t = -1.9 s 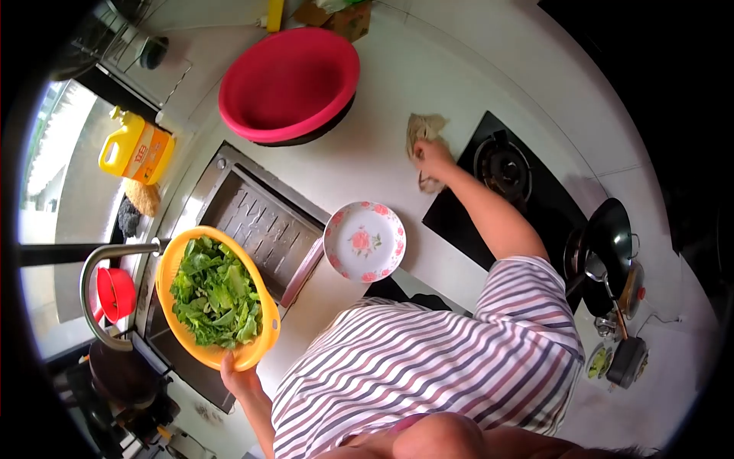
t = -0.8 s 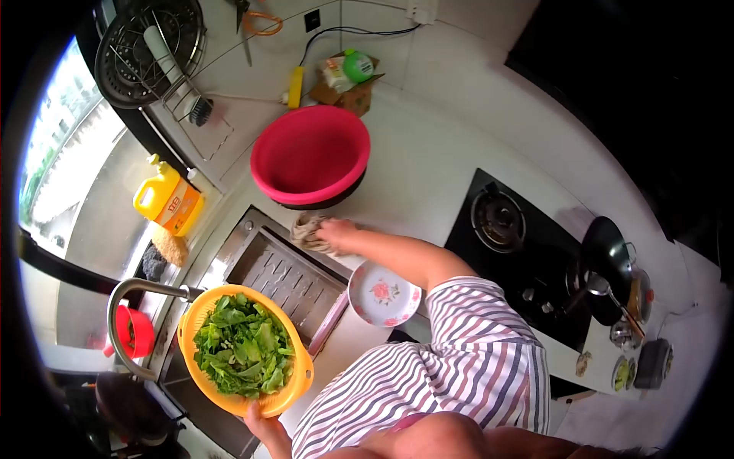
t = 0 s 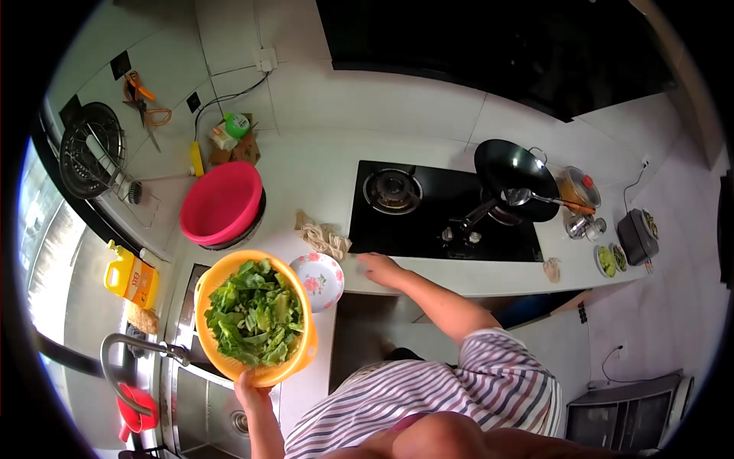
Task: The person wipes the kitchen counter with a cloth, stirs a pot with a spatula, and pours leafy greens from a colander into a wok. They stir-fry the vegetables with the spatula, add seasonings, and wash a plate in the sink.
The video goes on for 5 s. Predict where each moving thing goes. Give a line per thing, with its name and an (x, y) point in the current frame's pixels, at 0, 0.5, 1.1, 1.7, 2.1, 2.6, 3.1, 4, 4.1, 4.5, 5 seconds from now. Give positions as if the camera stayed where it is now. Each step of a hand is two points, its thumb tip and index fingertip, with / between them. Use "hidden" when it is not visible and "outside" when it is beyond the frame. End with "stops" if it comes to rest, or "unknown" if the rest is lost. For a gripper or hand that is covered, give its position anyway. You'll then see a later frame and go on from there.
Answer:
yellow plastic colander: (256, 318) (313, 276) (233, 363) (238, 314) (245, 285) (244, 281) (242, 295) (243, 289) (244, 288) (250, 266) (254, 256)
beige cleaning cloth: (322, 238) (319, 235) (315, 233) (333, 97) (329, 132) (332, 140) (335, 135) (332, 115) (346, 118) (360, 135) (315, 106)
chopped leafy greens: (253, 313) (314, 273) (231, 360) (236, 311) (242, 282) (241, 278) (239, 291) (241, 284) (241, 284) (248, 262) (251, 253)
left hand: (250, 371)/(250, 357) (293, 329)/(292, 318) (249, 416)/(241, 405) (250, 355)/(251, 353) (245, 318)/(241, 318) (243, 313)/(237, 314) (248, 329)/(240, 328) (252, 326)/(253, 326) (253, 326)/(255, 327) (261, 301)/(255, 299) (257, 288)/(252, 287)
right hand: (366, 271)/(359, 259) (427, 300)/(427, 299) (318, 241)/(308, 233) (342, 95)/(339, 91) (333, 127)/(332, 123) (339, 120)/(339, 118) (340, 114)/(342, 111) (351, 103)/(353, 100) (369, 108)/(371, 105) (358, 117)/(361, 117) (333, 91)/(336, 91)

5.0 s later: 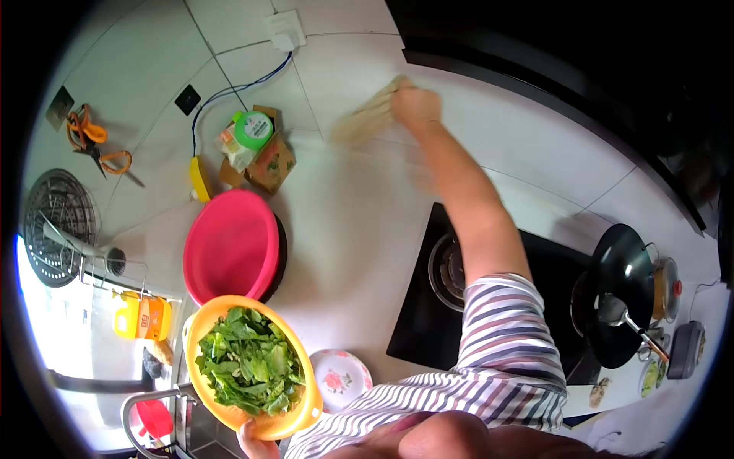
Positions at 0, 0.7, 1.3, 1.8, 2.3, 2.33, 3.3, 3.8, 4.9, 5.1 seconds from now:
yellow plastic colander: (252, 367) (250, 411) (278, 425) (401, 430) (423, 439) (425, 439) (389, 440) (408, 426) (394, 425) (400, 428)
beige cleaning cloth: (367, 117) (380, 272) (398, 315) stops
metal spatula with wooden handle: (633, 327) (633, 327) (633, 327) (633, 327) (639, 329) (640, 333) (631, 297) (654, 359) (632, 393) (626, 387)
chopped leafy greens: (249, 361) (250, 393) (277, 403) (389, 406) (405, 419) (407, 418) (375, 416) (396, 403) (383, 400) (391, 403)
left hand: (250, 421)/(248, 405) (252, 453)/(258, 446) outside/(265, 444) outside/(377, 456) outside outside outside outside/(386, 454) outside/(363, 448) outside/(367, 450)
right hand: (402, 92)/(407, 92) (382, 264)/(391, 259) (423, 432)/(427, 422) (646, 378)/(651, 373) (662, 361)/(660, 362) (666, 359)/(663, 361) (646, 343)/(648, 335) (672, 381)/(673, 365) (636, 420)/(626, 424) (634, 419)/(631, 418)

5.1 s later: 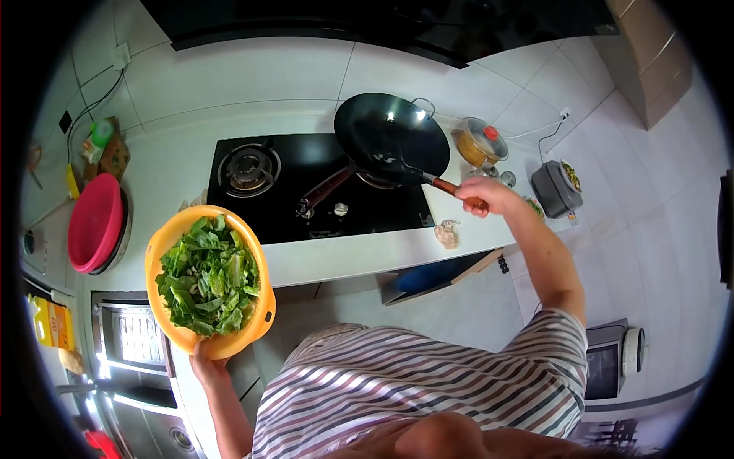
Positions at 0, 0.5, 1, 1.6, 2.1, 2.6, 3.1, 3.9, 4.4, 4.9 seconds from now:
yellow plastic colander: (210, 282) (208, 298) (222, 285) (214, 273) (245, 169) (349, 101) (401, 90) (403, 113) (394, 102) (331, 94)
metal spatula with wooden handle: (429, 179) (412, 153) (419, 150) (430, 156) (448, 170) (414, 161) (444, 177) (451, 154) (448, 146) (438, 181)
chopped leafy greens: (208, 277) (198, 297) (206, 288) (201, 270) (229, 170) (334, 100) (386, 130) (384, 148) stops
left hand: (203, 340)/(202, 327) (216, 359)/(213, 347) (227, 348)/(222, 338) (211, 338)/(207, 324) (197, 215)/(200, 212) (322, 94)/(315, 94) (389, 84)/(397, 64) (381, 109)/(401, 89) (373, 97)/(390, 77) (287, 115)/(286, 113)
right hand: (459, 191)/(460, 197) (436, 178)/(439, 178) (470, 152)/(465, 149) (460, 166)/(453, 160) (473, 174)/(461, 165) (438, 180)/(435, 177) (465, 196)/(460, 196) (467, 172)/(465, 174) (467, 169)/(466, 174) (452, 179)/(453, 173)

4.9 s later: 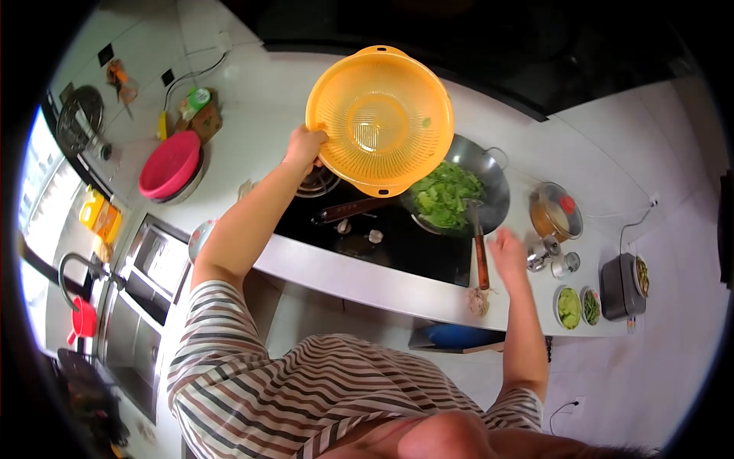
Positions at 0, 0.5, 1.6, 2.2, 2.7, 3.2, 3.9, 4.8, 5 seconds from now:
yellow plastic colander: (380, 122) (223, 184) (112, 257) (129, 241) (158, 160) (166, 163) stops
beige cleaning cloth: (245, 190) (245, 190) (245, 190) (245, 190) (245, 190) (245, 190) (245, 190) (245, 190) (245, 207)
metal spatula with wooden handle: (478, 234) (478, 234) (478, 234) (478, 234) (474, 232) (469, 231) (471, 205) (494, 210) (464, 199)
chopped leafy greens: (445, 194) (445, 194) (445, 194) (445, 194) (445, 194) (445, 194) (422, 183) (445, 185) (434, 183)
left hand: (324, 133)/(327, 131) (163, 205)/(165, 189) (89, 291)/(91, 284) (102, 272)/(104, 266) (137, 186)/(138, 189) (153, 191)/(155, 202) (201, 255)/(203, 254) (247, 270)/(248, 267) (238, 233)/(236, 226)
right hand: (485, 241)/(490, 235) (254, 188)/(256, 186) (139, 213)/(139, 213) (153, 189)/(155, 191) (404, 141)/(409, 130) (468, 252)/(477, 264) (507, 198)/(507, 191) (506, 233)/(513, 229) (491, 222)/(497, 217)

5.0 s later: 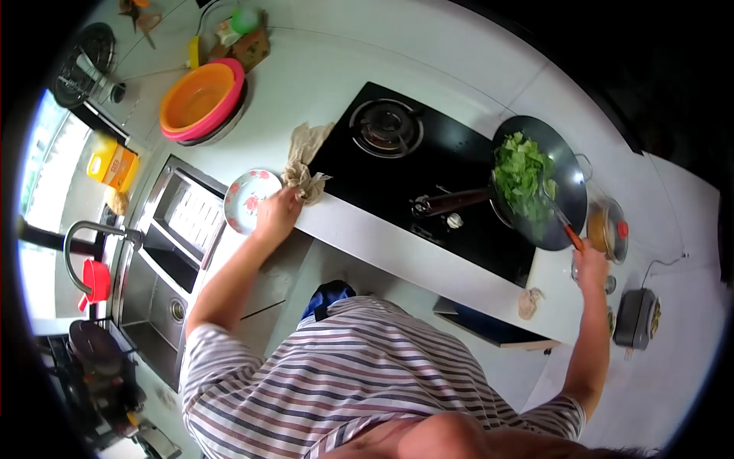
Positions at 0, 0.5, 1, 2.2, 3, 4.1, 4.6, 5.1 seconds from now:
beige cleaning cloth: (304, 163) (302, 162) (411, 107) (441, 188) (382, 214) (376, 206) stops
metal spatula with wooden handle: (560, 216) (563, 199) (565, 161) (569, 194) (591, 207) (569, 201) (542, 176) (565, 161)
chopped leafy greens: (523, 176) (524, 166) (529, 167) (536, 174) (546, 180) (531, 167) (532, 162) (540, 174)
left hand: (301, 205)/(298, 195) (298, 170)/(301, 157) (407, 84)/(408, 72) (449, 186)/(458, 189) (394, 227)/(403, 220) (373, 216)/(382, 207) stops
right hand: (579, 252)/(586, 248) (603, 242)/(605, 231) (590, 224)/(589, 230) (583, 253)/(586, 256) (607, 240)/(610, 238) (576, 240)/(575, 250) (562, 218)/(558, 209) (588, 203)/(584, 200)

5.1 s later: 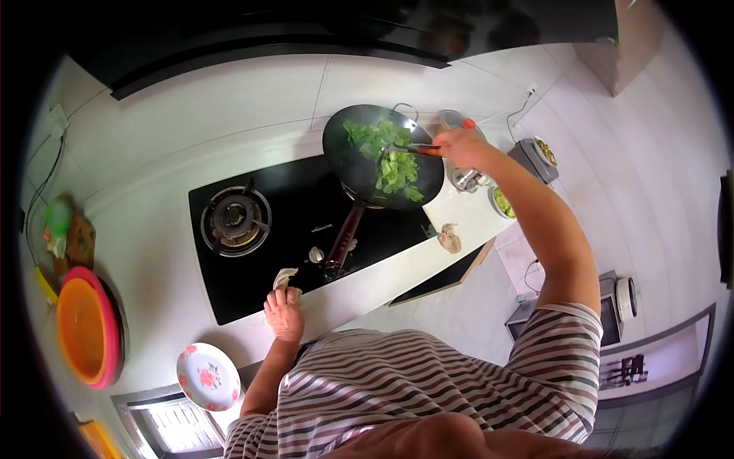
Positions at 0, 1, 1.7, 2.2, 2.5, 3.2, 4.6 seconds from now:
metal spatula with wooden handle: (413, 148) (453, 182) (431, 186) (427, 161) (425, 164) (394, 161) (435, 187)
right hand: (443, 152)/(438, 152) (486, 184)/(482, 183) (461, 182)/(457, 179) (461, 184)/(464, 176) (451, 177)/(453, 171) (428, 163)/(420, 161) (472, 179)/(463, 176)

